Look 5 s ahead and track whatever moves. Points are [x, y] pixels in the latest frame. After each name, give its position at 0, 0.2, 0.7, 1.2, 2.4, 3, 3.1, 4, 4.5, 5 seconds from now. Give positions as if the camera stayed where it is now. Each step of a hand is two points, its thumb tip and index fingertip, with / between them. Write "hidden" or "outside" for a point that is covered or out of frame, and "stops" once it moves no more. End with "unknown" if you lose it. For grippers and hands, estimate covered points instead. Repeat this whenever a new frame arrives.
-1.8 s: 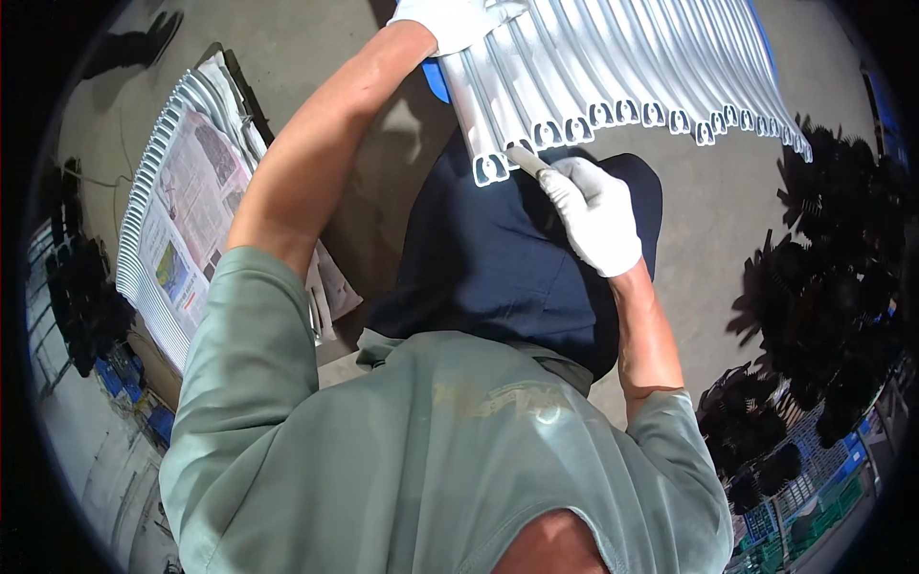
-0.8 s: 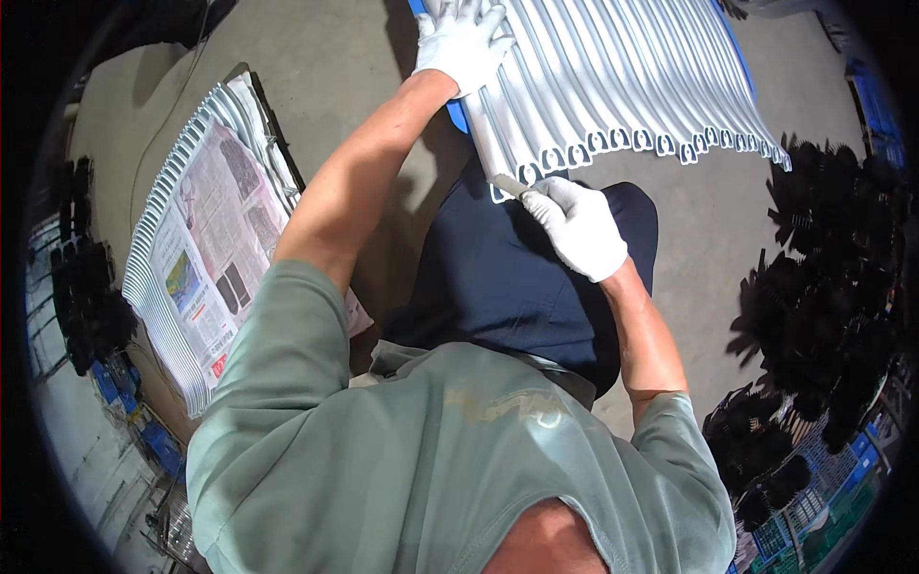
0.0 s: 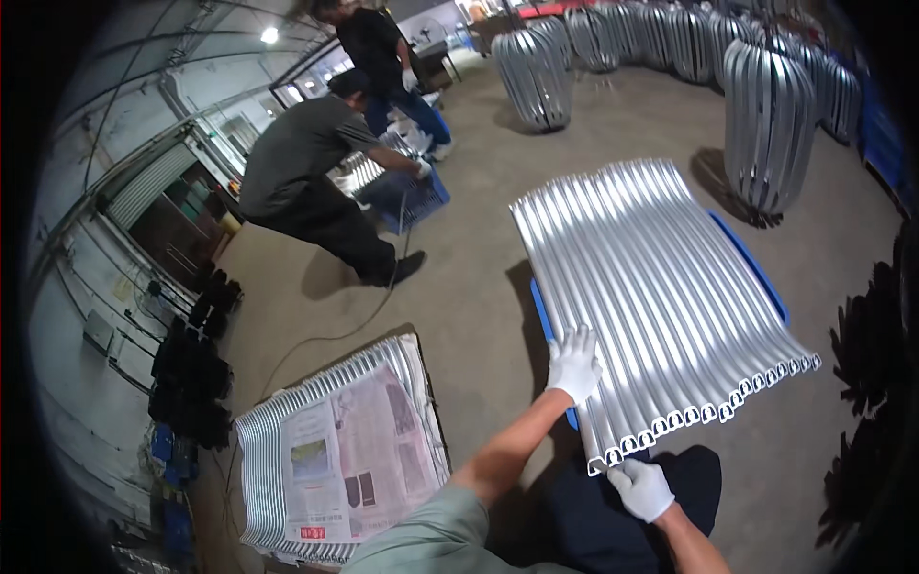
flat metal deburring knife: [615, 469] [613, 486] [692, 454] [684, 414] [684, 414] [681, 417] [683, 419] [674, 419] [664, 420] [672, 423]
left hand: [592, 363]/[588, 332] [601, 362]/[599, 332] [589, 344]/[587, 318] [680, 351]/[681, 316] [683, 339]/[672, 306] [681, 343]/[666, 312] [681, 347]/[668, 314] [677, 339]/[664, 306] [676, 351]/[660, 343] [678, 345]/[665, 315]
right hand: [614, 477]/[620, 482] [619, 496]/[622, 502] [699, 462]/[690, 461] [695, 419]/[692, 424] [689, 424]/[686, 432] [686, 425]/[682, 433] [686, 428]/[681, 438] [683, 430]/[677, 439] [670, 428]/[667, 437] [678, 440]/[673, 449]

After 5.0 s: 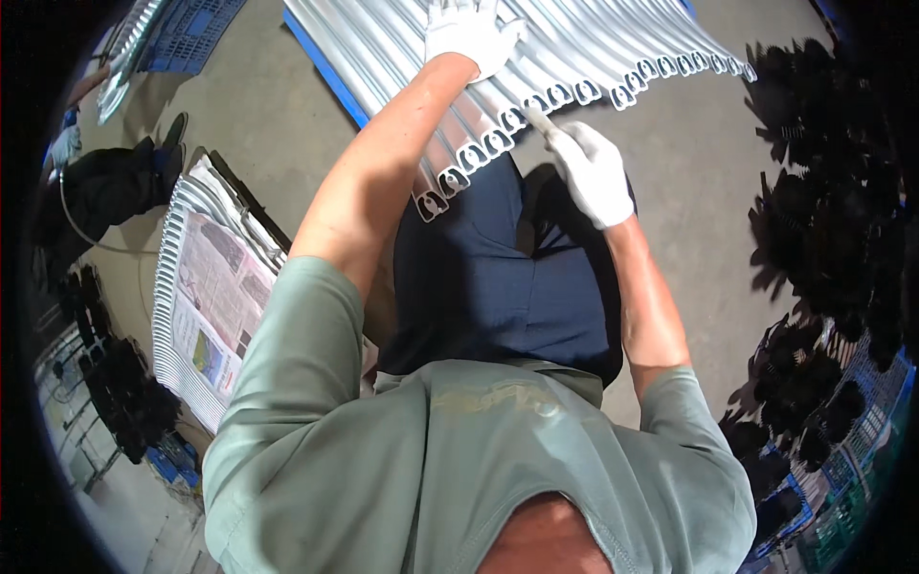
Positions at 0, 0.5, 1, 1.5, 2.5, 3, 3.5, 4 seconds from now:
flat metal deburring knife: [541, 123] [530, 131] [519, 133] [507, 124] [521, 121] [524, 122] [558, 146] [537, 128]
right hand: [557, 146]/[555, 160] [541, 136]/[536, 145] [532, 154]/[517, 163] [517, 136]/[510, 156] [523, 132]/[509, 152] [529, 137]/[513, 153] [551, 157]/[531, 171] [534, 137]/[518, 155]

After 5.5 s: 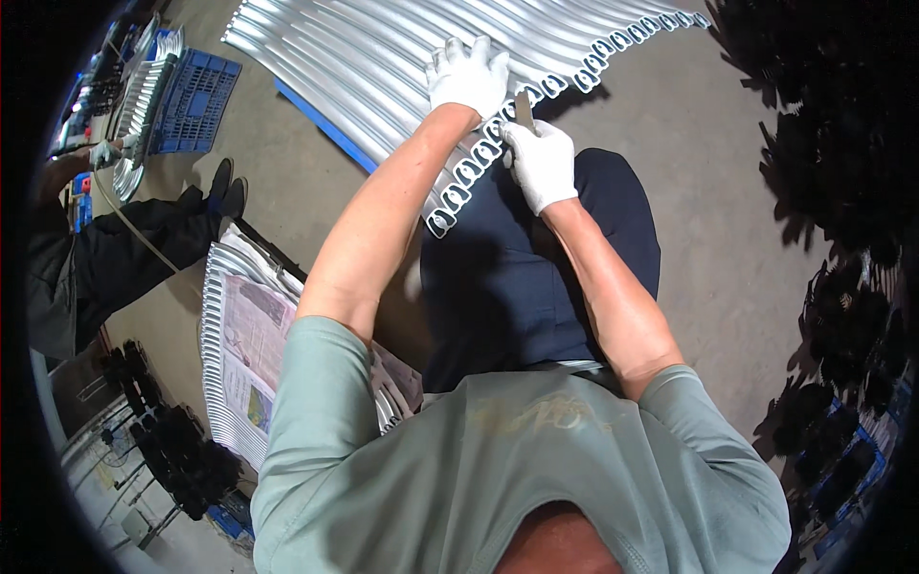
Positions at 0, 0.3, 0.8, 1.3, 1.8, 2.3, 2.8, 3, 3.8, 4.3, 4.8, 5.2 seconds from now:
flat metal deburring knife: [524, 115] [542, 122] [518, 160] [513, 153] [502, 156] [542, 126] [562, 110] [567, 112] [587, 119] [559, 108] [573, 113] [715, 94]
left hand: [502, 56]/[480, 37] [513, 61]/[491, 45] [493, 58]/[471, 28] [493, 65]/[470, 41] [486, 63]/[464, 30] [485, 64]/[462, 31] [483, 62]/[465, 31] [484, 65]/[468, 35] [509, 82]/[503, 63] [505, 74]/[496, 42] [509, 76]/[503, 46] [518, 71]/[514, 50]
right hand: [510, 128]/[507, 142] [527, 136]/[522, 156] [531, 169]/[517, 191] [524, 168]/[506, 184] [512, 170]/[495, 187] [550, 139]/[533, 151] [531, 110]/[527, 108] [519, 95]/[516, 99] [565, 125]/[553, 119] [558, 125]/[543, 121] [577, 126]/[564, 130] [726, 87]/[711, 87]

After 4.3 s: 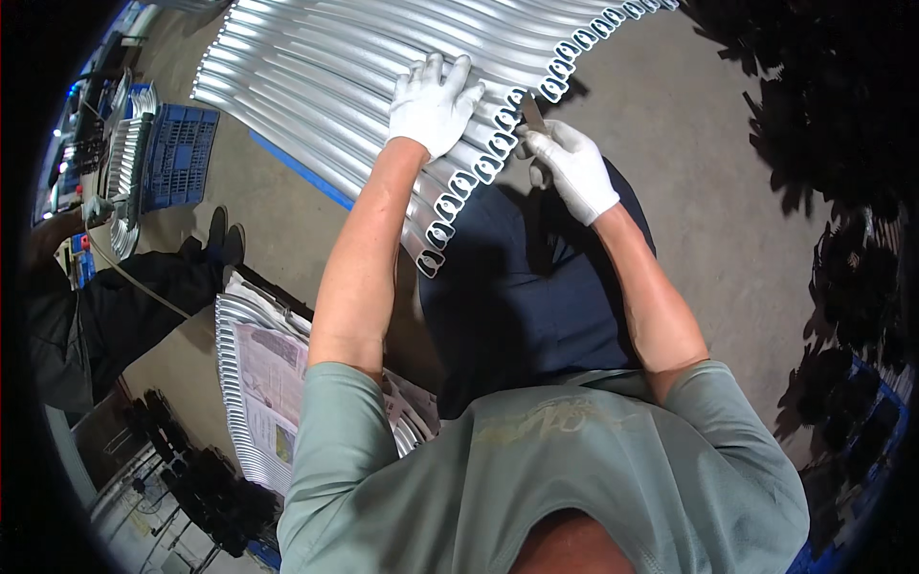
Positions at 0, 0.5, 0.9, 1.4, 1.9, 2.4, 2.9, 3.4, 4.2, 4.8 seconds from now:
flat metal deburring knife: [534, 119] [549, 122] [693, 78] [669, 6] [651, 32] [658, 38] [665, 41] [653, 28] [635, 24] [639, 23]
left hand: [476, 90]/[461, 58] [480, 92]/[469, 61] [488, 86]/[480, 64] outside [597, 3]/[583, 7] [596, 2]/[581, 4] [602, 7]/[594, 5] outside stops
right hand: [535, 138]/[520, 135] [555, 136]/[543, 140] [702, 69]/[687, 71] [683, 6]/[683, 19] [668, 21]/[669, 30] [681, 43]/[682, 49] [674, 30]/[683, 44] [668, 33]/[665, 48] [653, 24]/[656, 38] [656, 22]/[657, 37]

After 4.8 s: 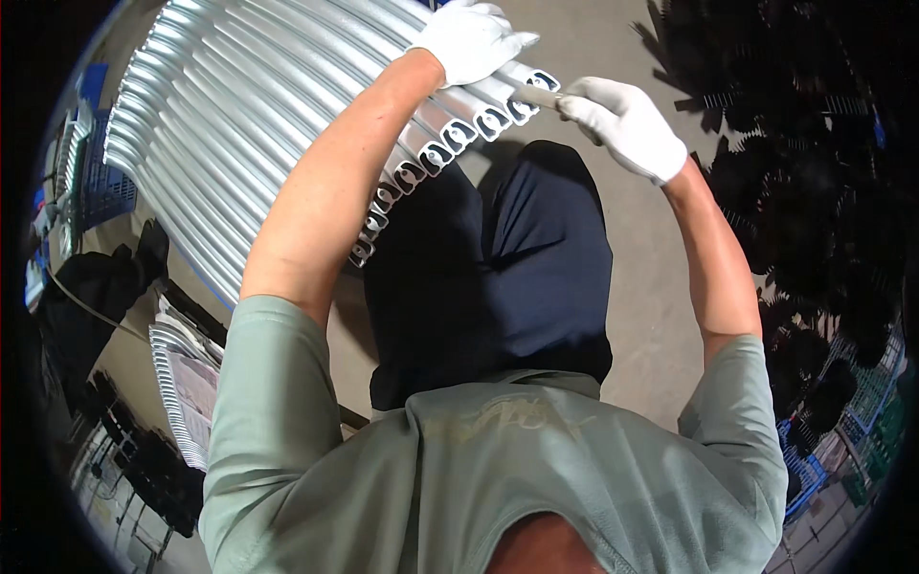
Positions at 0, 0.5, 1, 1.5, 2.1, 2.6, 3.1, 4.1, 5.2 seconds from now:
flat metal deburring knife: [543, 99] [566, 120] [508, 117] [523, 204] [515, 191] [496, 139] [483, 133] [475, 143] [464, 145]
left hand: [508, 48]/[514, 30] [519, 42]/[516, 39] [502, 39]/[507, 30] [520, 46]/[524, 26] [520, 42]/[522, 40] [487, 36]/[484, 19] [464, 39]/[469, 28] [470, 42]/[476, 36] [440, 76]/[450, 49]
right hand: [563, 104]/[566, 116] [585, 126]/[583, 145] [531, 127]/[540, 146] [537, 205]/[546, 205] [542, 181]/[549, 189] [508, 160]/[508, 172] [495, 171]/[498, 182] [494, 162]/[495, 177] [482, 164]/[483, 176]

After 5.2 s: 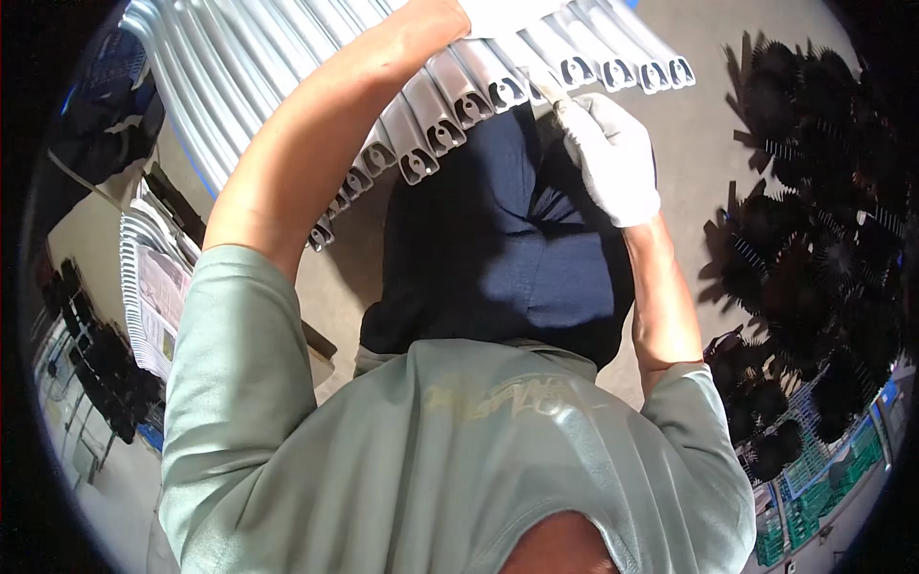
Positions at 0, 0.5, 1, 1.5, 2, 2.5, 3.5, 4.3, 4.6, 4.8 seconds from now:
flat metal deburring knife: [551, 92] [548, 97] [521, 92] [522, 89] [518, 102] [494, 115] [484, 94] [500, 86] stops
left hand: [529, 15]/outside outside [499, 1]/outside unknown
right hand: [565, 118]/[559, 130] [561, 122]/[552, 139] [532, 117]/[528, 129] [536, 109]/[528, 122] [531, 123]/[522, 137] [515, 130]/[517, 140] [505, 118]/[504, 128] [523, 73]/[523, 68] [513, 64]/[510, 58] [513, 79]/[502, 75]

